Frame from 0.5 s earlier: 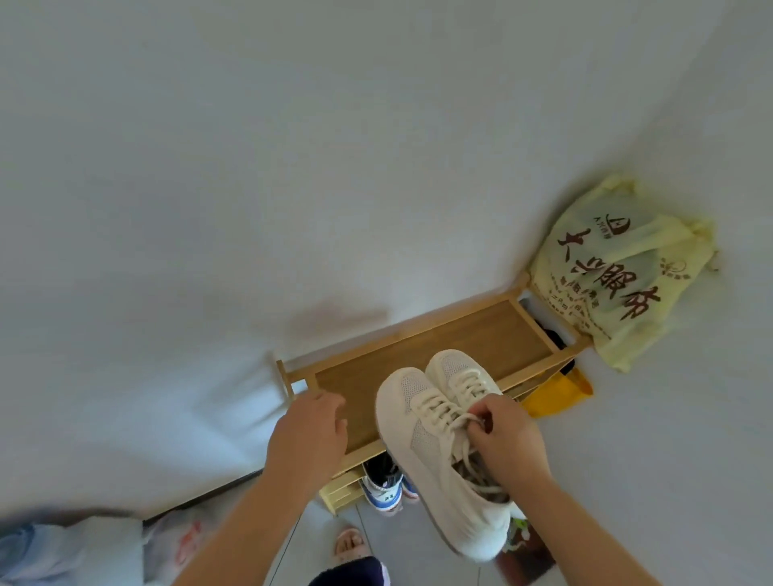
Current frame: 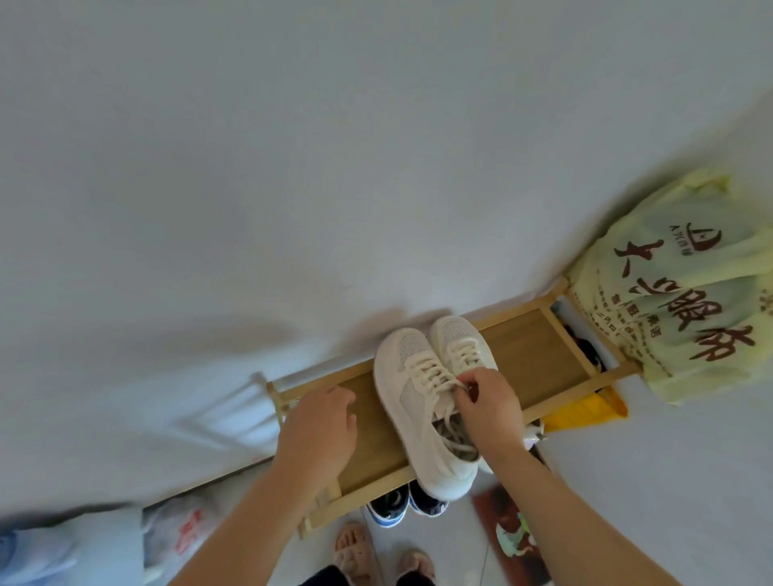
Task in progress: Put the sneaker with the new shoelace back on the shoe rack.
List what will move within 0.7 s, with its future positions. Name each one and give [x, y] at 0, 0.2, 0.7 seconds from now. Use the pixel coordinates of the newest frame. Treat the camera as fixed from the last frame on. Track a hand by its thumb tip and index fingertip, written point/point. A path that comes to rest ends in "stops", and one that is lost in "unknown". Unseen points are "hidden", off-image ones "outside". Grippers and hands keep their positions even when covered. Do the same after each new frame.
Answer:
left hand: [353, 400]/[355, 378] [361, 398]/[362, 379] [376, 393]/[373, 374]
right hand: [456, 386]/[456, 386] [444, 396]/[461, 367] [460, 402]/[471, 369]

